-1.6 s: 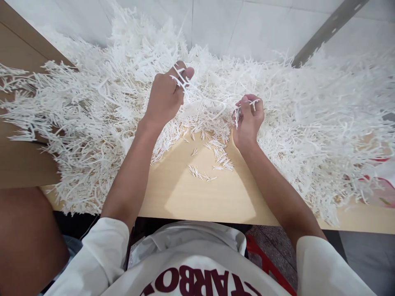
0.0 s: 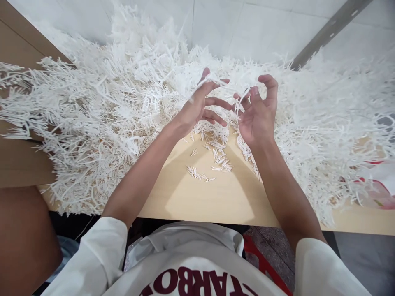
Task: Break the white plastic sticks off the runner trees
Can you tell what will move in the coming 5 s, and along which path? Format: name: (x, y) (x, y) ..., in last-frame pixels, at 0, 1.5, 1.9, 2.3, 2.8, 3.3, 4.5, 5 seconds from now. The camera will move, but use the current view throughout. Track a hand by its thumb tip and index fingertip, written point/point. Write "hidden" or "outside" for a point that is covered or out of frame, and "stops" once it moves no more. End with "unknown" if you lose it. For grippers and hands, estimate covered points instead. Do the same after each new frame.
stripped white plastic runner tree: (230, 94) (346, 90) hidden hidden hidden hidden hidden hidden
white plastic runner tree with sticks: hidden hidden hidden (197, 94) (207, 116) (208, 117) (214, 116) (213, 116)
left hand: (213, 71)/(228, 83) (194, 97)/(202, 103) (204, 99)/(203, 98) (199, 69)/(200, 87) (219, 89)/(215, 95) (215, 106)/(210, 103) (216, 114)/(216, 103) (215, 108)/(212, 106)
right hand: (257, 85)/(258, 78) (352, 67)/outside unknown

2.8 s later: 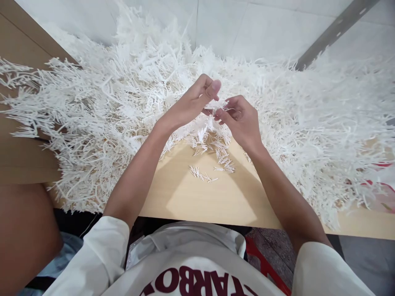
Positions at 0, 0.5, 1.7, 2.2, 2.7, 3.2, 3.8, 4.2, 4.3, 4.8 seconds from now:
white plastic runner tree with sticks: (210, 115) (211, 117) (217, 115) (216, 116) (217, 118) (214, 125) (207, 111) (215, 113) (218, 113) (212, 122)
left hand: (223, 89)/(218, 95) (218, 105)/(213, 102) (219, 113)/(219, 103) (218, 107)/(215, 105) (218, 114)/(213, 115) (217, 111)/(212, 114) (209, 77)/(205, 90) (222, 97)/(220, 92) (225, 101)/(222, 95) (223, 107)/(217, 107)
right hand: (217, 109)/(217, 103) (226, 108)/(222, 105) (222, 111)/(224, 101) (224, 110)/(226, 108) (221, 112)/(225, 116) (215, 124)/(226, 129) (216, 122)/(217, 127) (228, 106)/(227, 109) (233, 101)/(227, 108) (216, 124)/(226, 132)

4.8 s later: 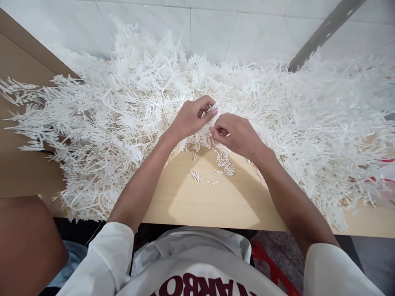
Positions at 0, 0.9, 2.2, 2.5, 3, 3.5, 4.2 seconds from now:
white plastic runner tree with sticks: (209, 127) (209, 119) (209, 125) (212, 126) (199, 123) (212, 127) (215, 133)
left hand: (218, 112)/(213, 112) (210, 102)/(210, 104) (217, 101)/(215, 107) (221, 106)/(215, 111) (204, 99)/(202, 103) (218, 106)/(215, 106) (226, 119)/(219, 119)
right hand: (212, 128)/(223, 136) (218, 112)/(215, 109) (210, 120)/(211, 124) (220, 125)/(219, 132) (211, 159)/(218, 167) (212, 124)/(213, 128) (225, 137)/(228, 143)

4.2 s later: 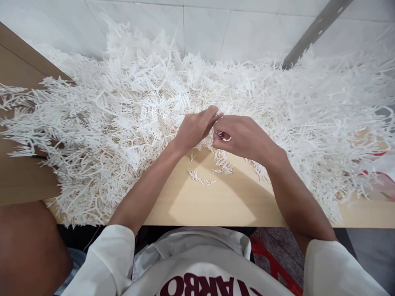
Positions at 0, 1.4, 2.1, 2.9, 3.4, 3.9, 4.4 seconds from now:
white plastic runner tree with sticks: (212, 132) (197, 117) (195, 116) (219, 127) (217, 127) (217, 134) (216, 133)
left hand: (222, 118)/(215, 118) (196, 95)/(193, 97) (198, 95)/(199, 96) (222, 120)/(213, 116) (215, 113)/(215, 114) (214, 117)/(212, 123) (212, 122)/(211, 126)
right hand: (222, 136)/(225, 142) (207, 133)/(205, 126) (195, 173)/(202, 182) (224, 105)/(224, 111) (218, 112)/(217, 105) (225, 123)/(227, 133) (221, 120)/(227, 129)

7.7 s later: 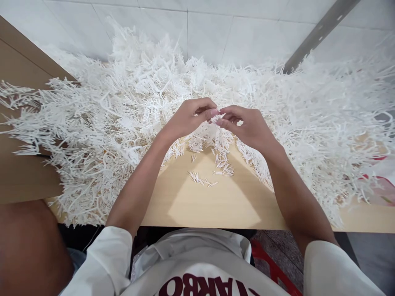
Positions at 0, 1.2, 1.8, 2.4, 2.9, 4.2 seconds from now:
left hand: (221, 108)/(217, 116) (206, 118)/(213, 126) (211, 110)/(204, 118) (220, 120)/(210, 132) (225, 119)/(211, 134) (220, 107)/(208, 124)
right hand: (218, 120)/(218, 118) (223, 129)/(227, 133) (221, 121)/(217, 115) (222, 126)/(227, 139) (223, 129)/(225, 141) (213, 128)/(217, 141)

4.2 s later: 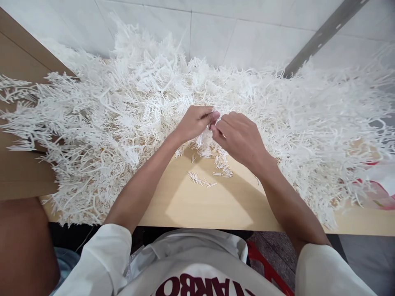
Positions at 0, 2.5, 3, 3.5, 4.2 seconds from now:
white plastic runner tree with sticks: (208, 134) (231, 124) (218, 136) (215, 134) (200, 127)
right hand: (215, 129)/(218, 142) (240, 103)/(236, 107) (226, 124)/(224, 124) (225, 136)/(220, 131) (203, 131)/(207, 119)

